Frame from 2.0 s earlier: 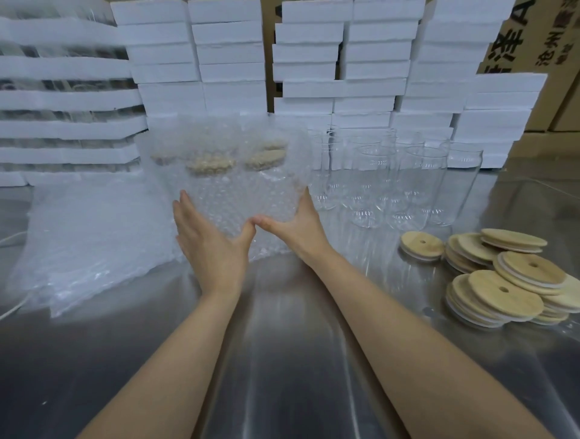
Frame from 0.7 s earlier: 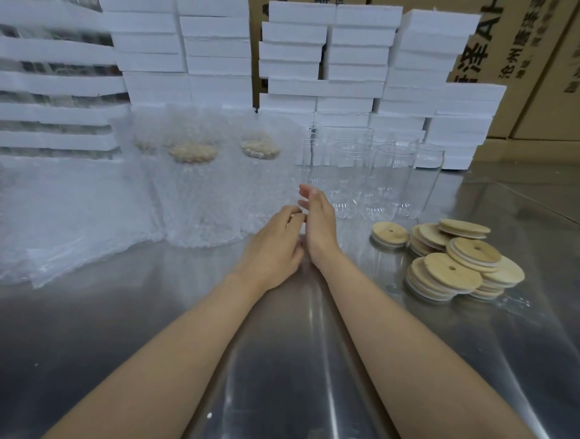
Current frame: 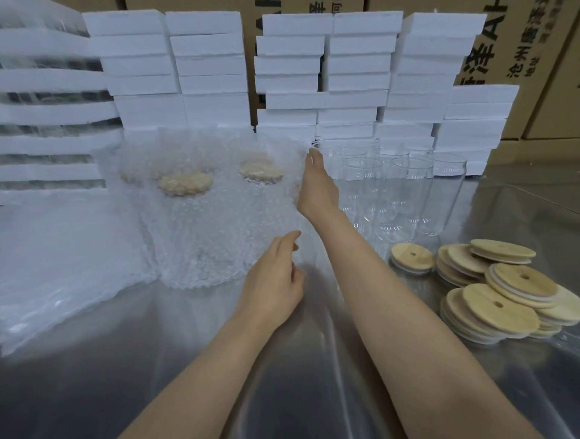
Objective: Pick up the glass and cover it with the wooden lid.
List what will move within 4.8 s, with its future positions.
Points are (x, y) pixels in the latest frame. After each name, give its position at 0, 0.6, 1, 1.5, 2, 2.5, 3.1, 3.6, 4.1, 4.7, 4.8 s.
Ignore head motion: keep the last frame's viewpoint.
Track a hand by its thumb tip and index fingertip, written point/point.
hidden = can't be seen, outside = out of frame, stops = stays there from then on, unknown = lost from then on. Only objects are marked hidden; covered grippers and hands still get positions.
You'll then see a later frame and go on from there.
clear drinking glass: (328, 186) (356, 255) (388, 348) (369, 306) (390, 332) hidden (331, 417) hidden hidden (397, 336) (410, 343)
left hand: (296, 263)/(298, 225) (335, 249)/(289, 205) (339, 259)/(298, 238) (295, 232)/(319, 253) (292, 236)/(309, 252) (276, 235)/(332, 284) (263, 229)/(304, 239) (330, 268)/(302, 218) (358, 280)/(320, 209) (264, 226)/(296, 246) (266, 227)/(306, 255)
right hand: (305, 189)/(303, 153) (322, 152)/(308, 126) (372, 205)/(375, 174) (341, 220)/(324, 223) (327, 223)/(338, 204) (299, 262)/(298, 223) (273, 303)/(298, 226) (330, 226)/(306, 226) (358, 208)/(286, 235) (343, 230)/(332, 210) (344, 229)/(330, 207)

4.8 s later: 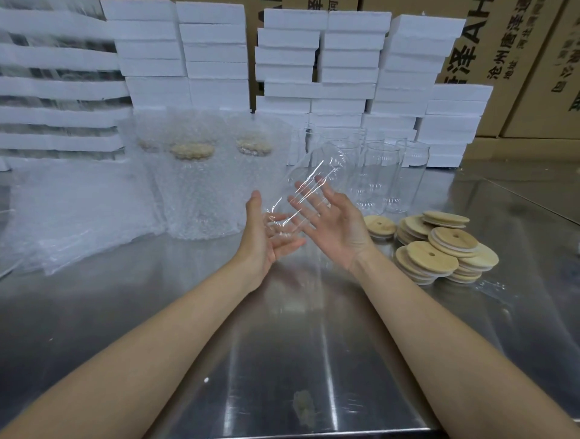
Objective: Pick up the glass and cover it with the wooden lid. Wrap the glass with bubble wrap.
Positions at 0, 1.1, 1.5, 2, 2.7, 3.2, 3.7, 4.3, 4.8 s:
clear drinking glass: (306, 190) (295, 209) (292, 208) (293, 209) (309, 221) (309, 219) (305, 214) (303, 215) (312, 212)
round wooden lid: (379, 226) (379, 226) (361, 222) (340, 216) (302, 177) (301, 172) (288, 171) (291, 169) (308, 166)
bubble wrap bag: (82, 214) (82, 214) (82, 214) (82, 214) (82, 214) (82, 214) (82, 214) (65, 209) (196, 165)
left hand: (258, 189)/(289, 216) (313, 236)/(275, 196) (309, 234)/(272, 194) (310, 235)/(274, 193) (328, 254)/(303, 203) (327, 247)/(299, 203) (130, 201)/(104, 183) (73, 187)/(83, 185) (166, 120)/(193, 145)
right hand: (318, 192)/(310, 177) (336, 232)/(338, 212) (343, 233)/(346, 216) (342, 198)/(334, 206) (315, 175)/(303, 169) (302, 196)/(314, 163) (284, 223)/(332, 163) (283, 220)/(332, 162) (289, 216)/(339, 163)

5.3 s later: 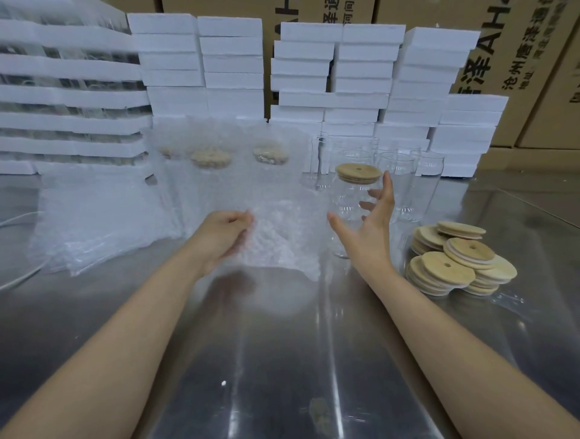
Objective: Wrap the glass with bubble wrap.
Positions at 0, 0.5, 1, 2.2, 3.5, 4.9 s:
clear drinking glass: (352, 215) (354, 216) (361, 211) (347, 215) (329, 218) (301, 215)
round wooden lid: (358, 173) (361, 173) (378, 173) (361, 175) (366, 201) (346, 213)
bubble wrap bag: (272, 231) (273, 241) (253, 255) (236, 263) (244, 256) (275, 224)
left hand: (250, 210)/(253, 226) (263, 232)/(291, 211) (283, 210)/(282, 253) (300, 250)/(292, 253) (312, 264)/(307, 206) (298, 246)/(285, 178)
right hand: (330, 213)/(386, 172) (332, 212)/(388, 173) (339, 207)/(406, 174) (326, 213)/(391, 171) (331, 197)/(366, 205) (343, 191)/(340, 202)

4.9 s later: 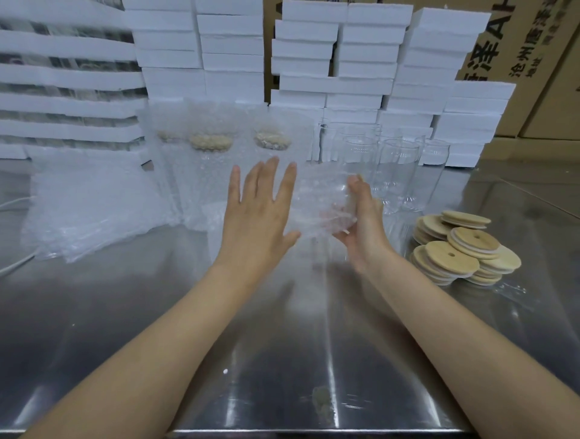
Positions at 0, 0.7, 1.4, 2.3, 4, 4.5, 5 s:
clear drinking glass: (304, 201) (263, 220) (285, 214) (333, 215) (309, 201) stops
round wooden lid: (350, 199) (297, 208) (280, 165) (343, 169) (309, 159) stops
bubble wrap bag: (276, 210) (258, 220) (285, 214) (335, 201) (311, 190) (308, 181) (309, 184)
clear drinking glass: hidden hidden hidden hidden hidden (347, 102) (386, 205)
left hand: (300, 232)/(288, 161) (317, 225)/(278, 147) (273, 157)/(285, 162) (307, 231)/(290, 196) (335, 221)/(288, 183) (333, 218)/(290, 188) (335, 223)/(294, 193)
right hand: (347, 176)/(343, 188) (307, 181)/(285, 198) (302, 208)/(301, 178) (356, 173)/(344, 174) unknown

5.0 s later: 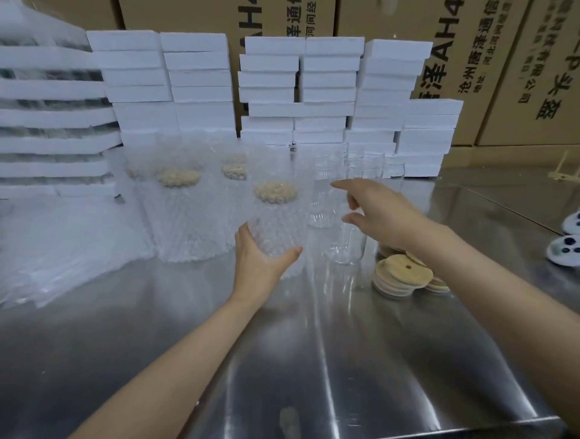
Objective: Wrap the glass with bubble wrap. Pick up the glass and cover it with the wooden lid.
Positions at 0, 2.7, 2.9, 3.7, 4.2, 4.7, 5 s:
clear drinking glass: (276, 226) (238, 202) stops
round wooden lid: (275, 192) (233, 167) (238, 171) stops
bubble wrap bag: (276, 210) (238, 188) (241, 194) stops
clear drinking glass: (350, 224) (351, 224) (351, 224) (351, 224) (350, 217) (317, 217) (302, 208)
left hand: (301, 247)/(261, 221) (261, 246)/(239, 209) (264, 235)/(238, 202) (285, 246)/(268, 210) (304, 245)/(289, 216) (304, 234)/(303, 228) (272, 215)/(311, 234)

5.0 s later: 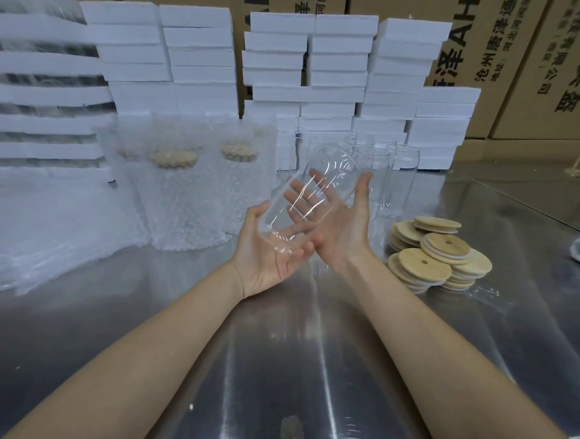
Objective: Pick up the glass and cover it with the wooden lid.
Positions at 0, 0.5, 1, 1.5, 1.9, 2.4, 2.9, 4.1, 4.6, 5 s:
clear drinking glass: (308, 195) (317, 201) (310, 199) (303, 196) (285, 218) (285, 218) (315, 186) (308, 189) (296, 208) (293, 207)
left hand: (275, 201)/(318, 223) (312, 212)/(295, 208) (288, 199)/(282, 213) (251, 200)/(290, 224) (249, 207)/(276, 215) (247, 204)/(267, 208) (308, 220)/(263, 177) (316, 230)/(278, 203) (315, 232)/(282, 211) (316, 228)/(283, 209)
right hand: (363, 172)/(310, 175) (362, 176)/(328, 182) (348, 177)/(316, 182) (280, 222)/(303, 181) (263, 246)/(287, 186) (263, 246)/(290, 191) (317, 180)/(319, 183) (307, 186)/(347, 148) (364, 174)/(364, 155) (405, 229)/(409, 219)

